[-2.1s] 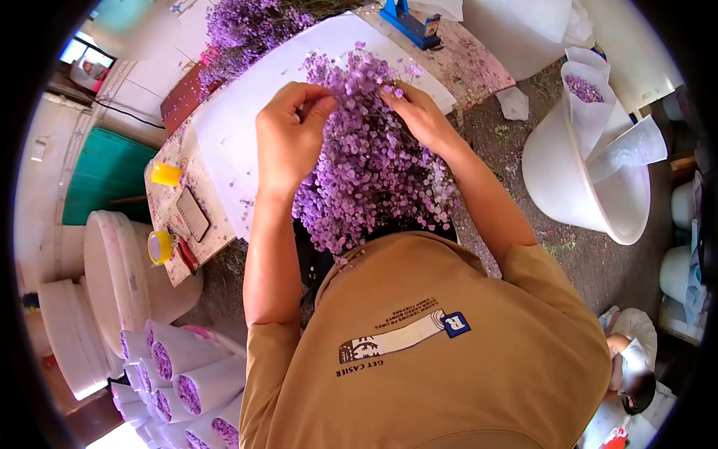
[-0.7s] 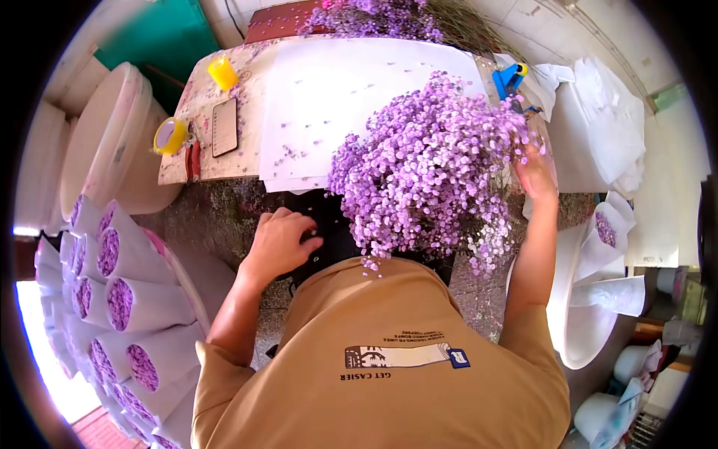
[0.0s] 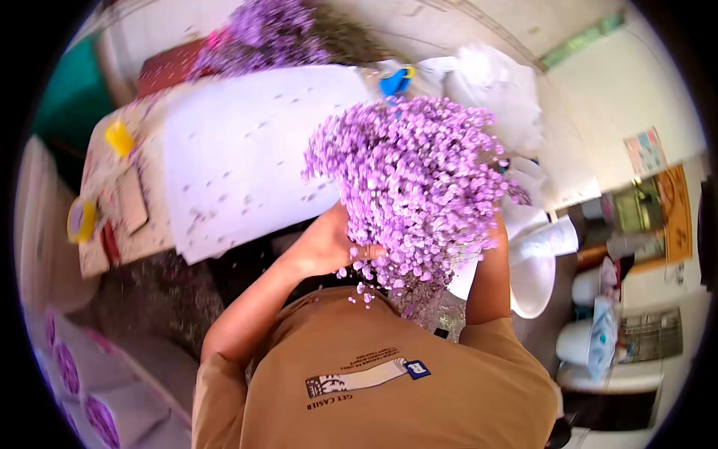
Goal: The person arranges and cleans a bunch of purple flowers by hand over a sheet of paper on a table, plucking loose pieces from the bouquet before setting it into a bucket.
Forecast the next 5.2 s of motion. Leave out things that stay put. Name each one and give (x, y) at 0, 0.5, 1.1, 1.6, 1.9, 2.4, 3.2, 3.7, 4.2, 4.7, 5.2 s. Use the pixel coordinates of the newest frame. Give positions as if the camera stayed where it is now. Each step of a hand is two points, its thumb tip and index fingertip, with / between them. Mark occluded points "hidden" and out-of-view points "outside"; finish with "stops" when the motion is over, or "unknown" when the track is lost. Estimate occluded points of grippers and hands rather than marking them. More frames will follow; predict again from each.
large bunch of purple flowers: (415, 189) (316, 183) (307, 178) (362, 196) (358, 195) (357, 195) (385, 226) stops
left hand: (386, 256)/(380, 204) (181, 184)/(178, 172) (270, 247)/(259, 223) (376, 274)/(360, 224) (337, 253)/(325, 218) (359, 241)/(339, 202) (379, 253)/(381, 241) (381, 250)/(384, 242) (378, 256)/(379, 250) (378, 256)/(381, 257) (389, 275)/(389, 269)
right hand: (461, 210)/(470, 157) (429, 168)/(436, 128) (361, 97)/(346, 107) (399, 250)/(399, 187) (401, 207)/(400, 163) (363, 157)/(376, 134) (410, 208)/(409, 192) (409, 211)/(407, 194) stops

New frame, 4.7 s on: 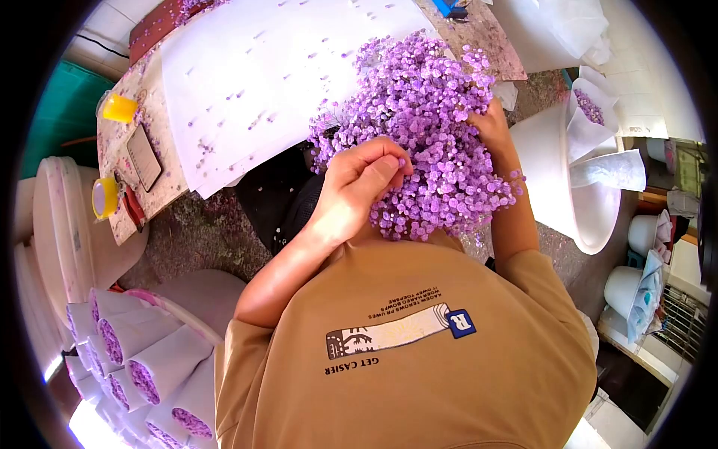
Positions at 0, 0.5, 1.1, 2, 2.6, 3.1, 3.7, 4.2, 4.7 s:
left hand: (405, 174)/(409, 175) (423, 199)/(424, 190) (416, 194)/(423, 190) (433, 194)/(435, 189) (441, 152)/(438, 144) (369, 109)/(375, 121) (386, 116)/(381, 105) (404, 72)/(404, 79) (398, 84)/(401, 79)
right hand: (456, 108)/(453, 89) (454, 108)/(450, 92) (455, 109)/(449, 94) (453, 111)/(447, 96) (446, 112)/(443, 92) (459, 111)/(455, 93) (469, 110)/(463, 89) stops

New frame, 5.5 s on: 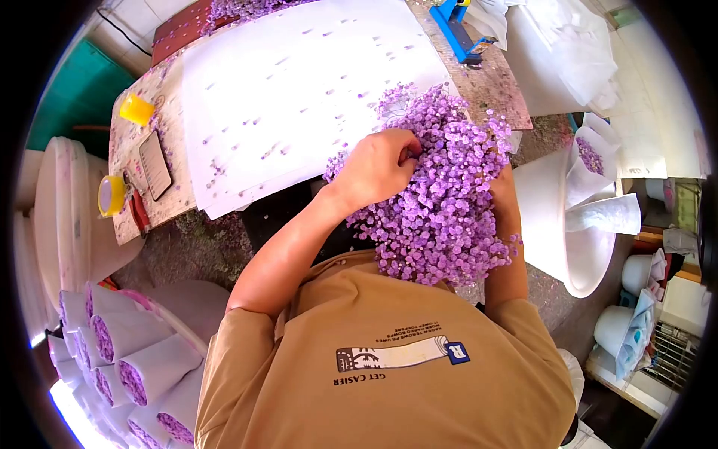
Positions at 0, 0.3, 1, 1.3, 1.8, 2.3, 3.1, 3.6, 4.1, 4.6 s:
left hand: (414, 160)/(416, 153) (406, 161)/(415, 154) (406, 161)/(407, 164) (400, 174)/(402, 165) (422, 177)/(424, 182) (390, 117)/(391, 116) (414, 90)/(408, 93) (418, 99)/(418, 99) (441, 113)/(441, 109) (444, 109)/(451, 98)

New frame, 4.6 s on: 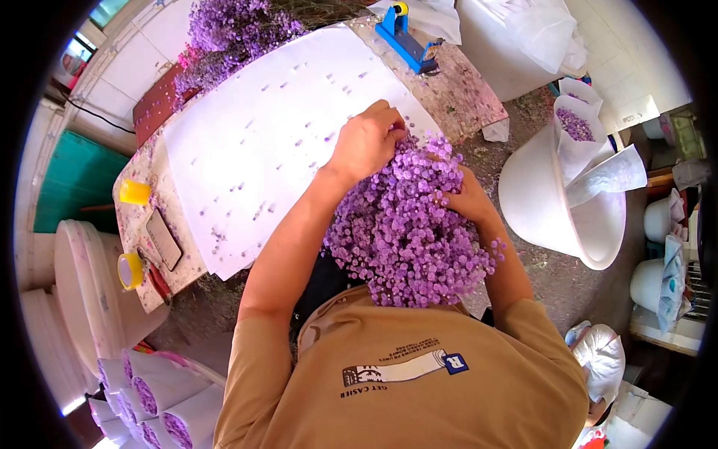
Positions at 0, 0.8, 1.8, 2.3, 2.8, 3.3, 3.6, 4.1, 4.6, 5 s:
large bunch of purple flowers: (408, 224) (406, 215) (407, 218) (409, 216) (406, 215) (406, 216) (409, 216) (409, 215) (409, 213) (422, 198)
left hand: (399, 136)/(402, 123) (344, 228)/(347, 229) (334, 216)/(341, 223) (352, 222)/(348, 209) (353, 219)/(347, 209) (337, 194)/(348, 205) (355, 205)/(354, 201) (363, 202)/(357, 197) (329, 259)/(320, 253) (398, 297)/(363, 241)
right hand: (431, 197)/(425, 158) (438, 187)/(434, 160) (439, 187)/(435, 161) (440, 186)/(436, 165) (438, 186)/(433, 163) (437, 188)/(434, 164) (438, 187)/(435, 162) (438, 187)/(435, 163) (449, 177)/(448, 152) (459, 156)/(451, 140)

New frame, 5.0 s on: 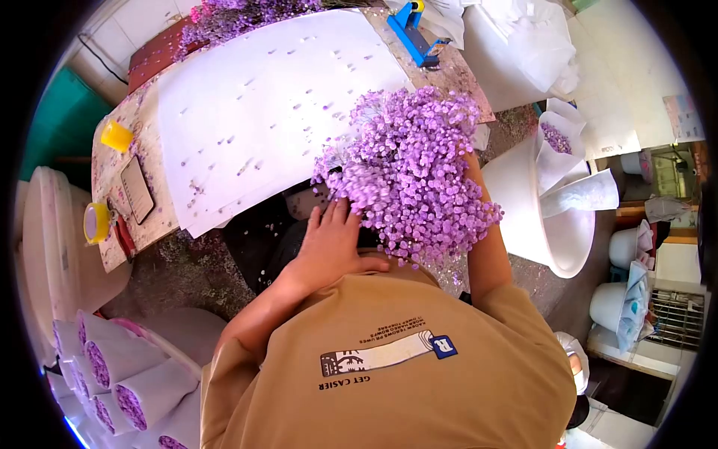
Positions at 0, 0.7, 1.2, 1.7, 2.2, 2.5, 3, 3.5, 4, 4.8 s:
large bunch of purple flowers: (413, 174) (438, 76) (290, 141) (323, 135) (328, 128) (308, 104) (280, 98) (297, 95) stops
left hand: (384, 264)/(353, 205) (280, 58)/(255, 33) (267, 267)/(264, 242) (307, 250)/(296, 224) (329, 220)/(314, 184) (330, 200)/(312, 153) (286, 207)/(280, 188) (263, 90)/(285, 69) (354, 58)/(358, 59) (396, 44)/(393, 40)
right hand: (452, 141)/(445, 128) (566, 146)/(547, 81) (356, 148)/(381, 80) (425, 136)/(443, 107) (384, 143)/(384, 104) (405, 117)/(400, 60) (321, 138)/(301, 83) (370, 145)/(368, 103) (410, 135)/(423, 100) (464, 83)/(477, 79)

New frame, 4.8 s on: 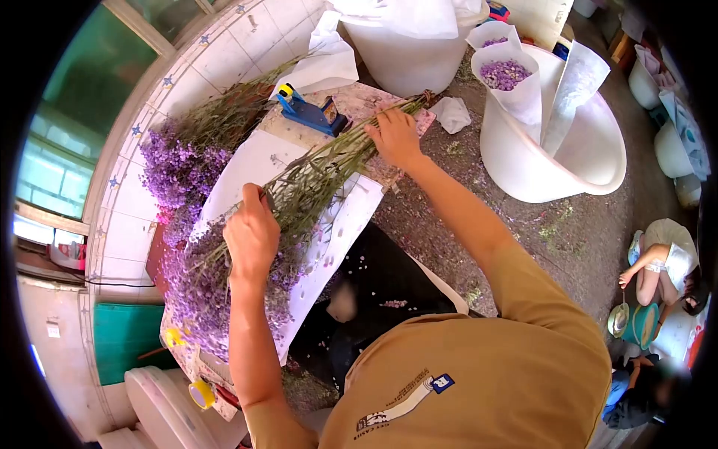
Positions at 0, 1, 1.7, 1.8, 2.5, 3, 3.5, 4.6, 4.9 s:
large bunch of purple flowers: (286, 224) (286, 224) (286, 224) (286, 224) (286, 224) (255, 286) (243, 292) stops
single purple flower sprig: (224, 230) (128, 359) (74, 196) (120, 172) hidden hidden hidden hidden hidden
right hand: (368, 129)/(378, 109) (376, 127)/(386, 110) (377, 127)/(383, 108) (376, 127)/(382, 108) (219, 188)/(222, 167) (239, 306)/(214, 288) (212, 290)/(189, 275) (228, 320)/(224, 318) (231, 323)/(225, 322)

